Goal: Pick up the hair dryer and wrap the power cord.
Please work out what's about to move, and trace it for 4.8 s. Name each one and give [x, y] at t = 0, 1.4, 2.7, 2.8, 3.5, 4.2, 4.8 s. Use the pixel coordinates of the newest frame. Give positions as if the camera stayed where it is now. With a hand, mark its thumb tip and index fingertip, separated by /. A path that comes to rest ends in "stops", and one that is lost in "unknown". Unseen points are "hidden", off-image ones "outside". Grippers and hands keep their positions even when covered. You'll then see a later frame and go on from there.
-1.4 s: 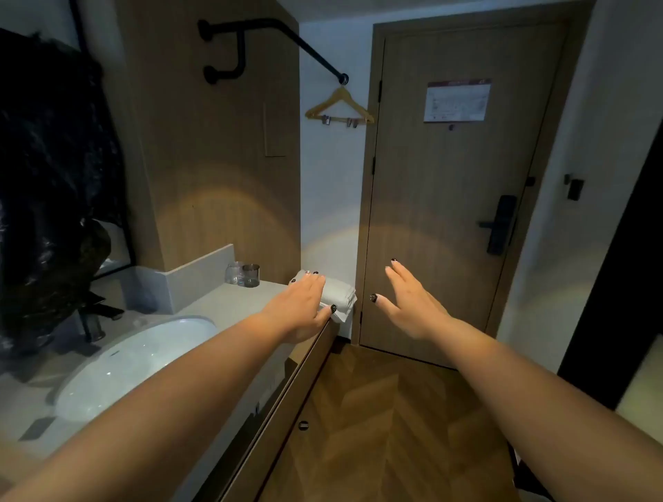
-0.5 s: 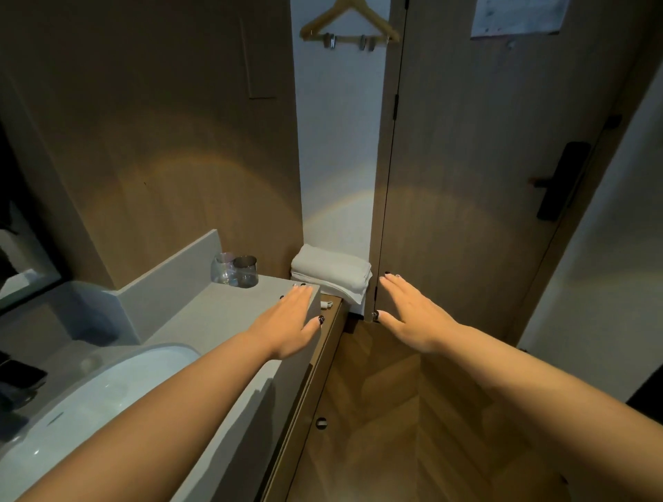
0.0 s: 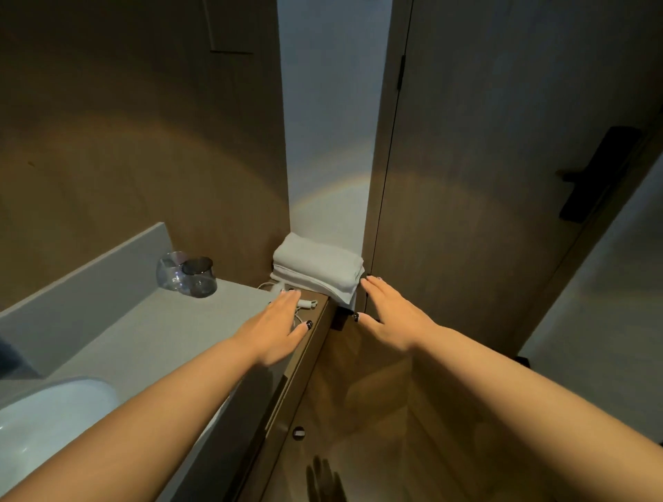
white hair dryer with cord: [295, 299] [295, 299] [283, 297] [282, 299] [280, 257] [270, 197] [262, 164]
left hand: [310, 318]/[301, 284] [308, 244]/[296, 236] [297, 304]/[299, 300] [294, 312]/[295, 306] [284, 254]/[280, 250] [272, 189]/[267, 180] [267, 154]/[261, 141]
right hand: [355, 310]/[362, 273] [330, 235]/[330, 223] [315, 273]/[309, 268] [315, 274]/[310, 268] [316, 237]/[311, 231] [295, 197]/[289, 188] [274, 184]/[265, 175]

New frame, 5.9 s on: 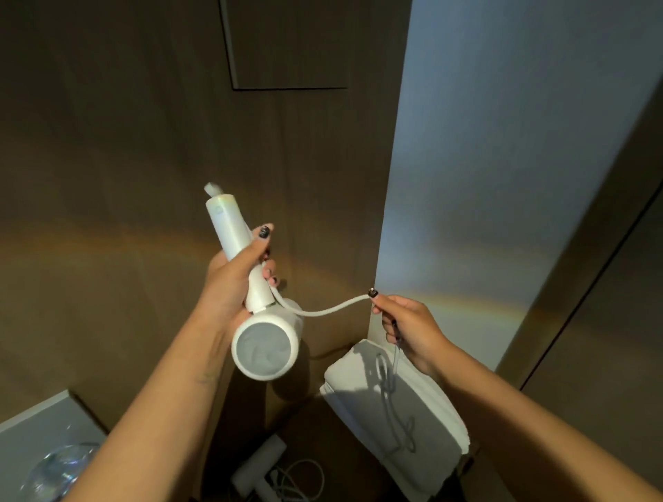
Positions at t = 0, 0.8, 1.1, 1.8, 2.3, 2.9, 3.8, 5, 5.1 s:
white hair dryer with cord: [258, 298] [337, 350] [306, 328] [298, 355] [305, 344] [307, 323] [295, 309] [303, 306] [309, 305]
left hand: [271, 236]/[274, 235] [362, 287]/[352, 276] [312, 266]/[297, 259] [320, 289]/[317, 260] [332, 285]/[328, 257] [319, 262]/[316, 252] [312, 250]/[304, 245] [321, 254]/[312, 249] [325, 251]/[316, 247]
right hand: [373, 295]/[370, 312] [372, 259]/[371, 286] [394, 283]/[391, 316] [366, 258]/[356, 287] [338, 284]/[336, 313] [371, 332]/[372, 331] [382, 358]/[398, 358] [416, 337]/[415, 328] [398, 355]/[403, 321]

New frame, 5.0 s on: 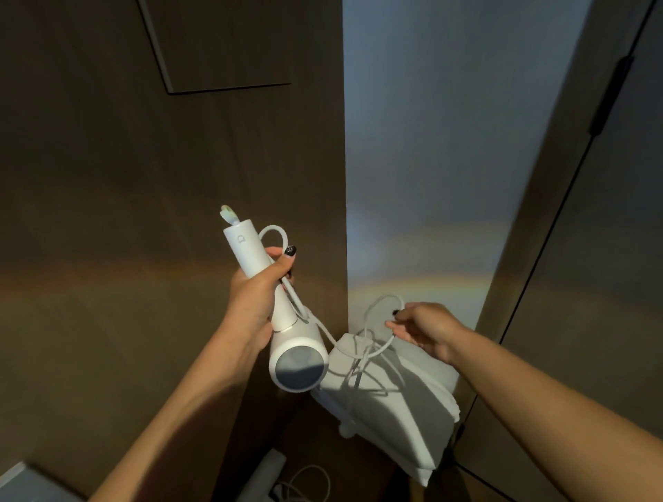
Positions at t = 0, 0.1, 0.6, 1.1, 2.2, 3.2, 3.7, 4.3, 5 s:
white hair dryer with cord: [283, 314] [289, 312] [277, 308] [271, 300] [289, 361] [286, 355] [285, 364] [259, 318] [243, 325]
left hand: [293, 256]/[284, 252] [297, 252]/[288, 249] [279, 247]/[271, 245] [273, 239]/[264, 235] [307, 315]/[304, 300] [303, 282]/[308, 276] [308, 311]/[307, 286] [239, 259]/[242, 265] [240, 267]/[228, 264]
right hand: [399, 322]/[396, 313] [385, 343]/[384, 309] [370, 373]/[376, 380] [344, 344]/[341, 350] [324, 265]/[321, 263] [306, 308]/[301, 322] [304, 339]/[310, 351] [372, 335]/[395, 364] [383, 293]/[399, 317]

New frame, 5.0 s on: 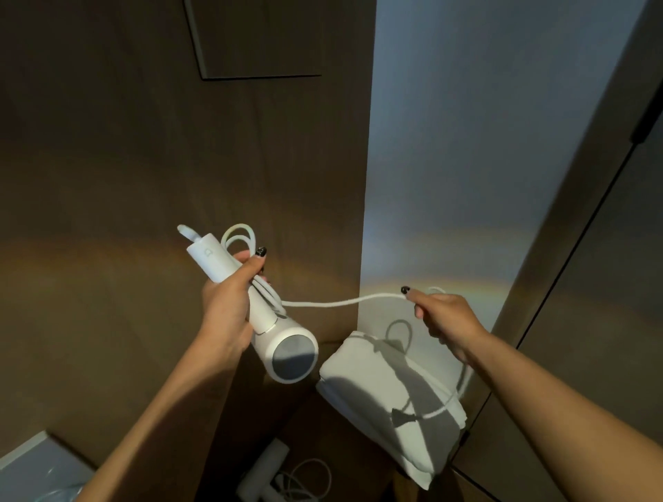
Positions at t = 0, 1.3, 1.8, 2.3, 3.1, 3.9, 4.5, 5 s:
white hair dryer with cord: [263, 315] [310, 350] [296, 342] [290, 329] [286, 315] [294, 348] [318, 366] [313, 349]
left hand: [263, 257]/[252, 253] [345, 298]/[334, 292] [309, 289]/[300, 275] [291, 276]/[278, 264] [285, 266]/[272, 263] [305, 297]/[300, 294] [329, 311]/[326, 300] [305, 294]/[301, 292]
right hand: [403, 293]/[418, 319] [320, 244]/[332, 285] [348, 247]/[353, 252] [388, 279]/[396, 293] [437, 292]/[437, 315] [412, 279]/[401, 292] [338, 319]/[352, 350] [375, 328]/[381, 355]

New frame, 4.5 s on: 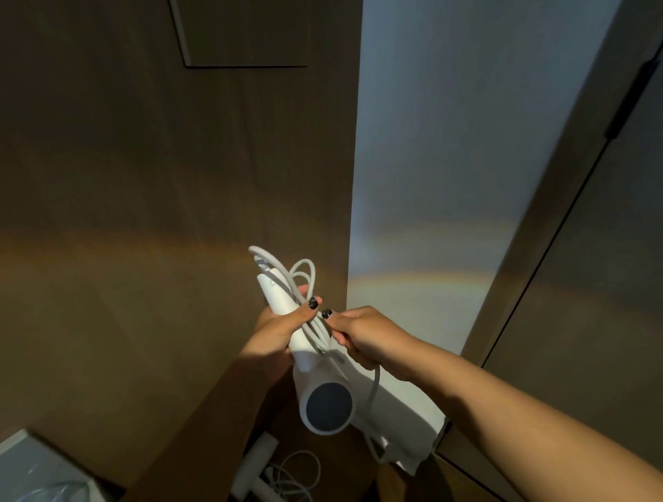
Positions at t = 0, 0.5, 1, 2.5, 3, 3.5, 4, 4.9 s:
white hair dryer with cord: [307, 356] [301, 340] [274, 329] [308, 344] [327, 375] [341, 402] [399, 421] outside
left hand: [317, 302]/[314, 292] [293, 286]/[288, 284] [254, 273]/[254, 275] [321, 288]/[312, 287] [338, 314]/[337, 319] [340, 348]/[343, 351] [387, 367]/[391, 362] outside/[430, 496]
right hand: [326, 310]/[340, 340] [362, 319]/[368, 344] [402, 316]/[422, 334] [409, 313]/[411, 325] [345, 342]/[346, 338] [375, 398]/[370, 396] [421, 403]/[405, 414] [472, 487]/[445, 496]

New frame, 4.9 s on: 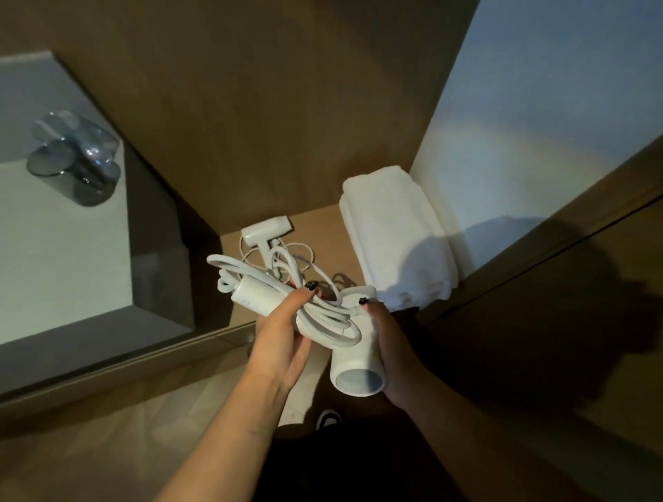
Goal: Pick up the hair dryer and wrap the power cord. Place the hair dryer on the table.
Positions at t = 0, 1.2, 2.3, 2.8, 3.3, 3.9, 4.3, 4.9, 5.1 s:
white hair dryer with cord: [321, 327] outside outside outside outside outside outside outside outside
left hand: [316, 293]/[312, 284] outside outside outside outside outside outside outside outside
right hand: [357, 305]/[344, 306] outside outside outside outside outside outside outside outside

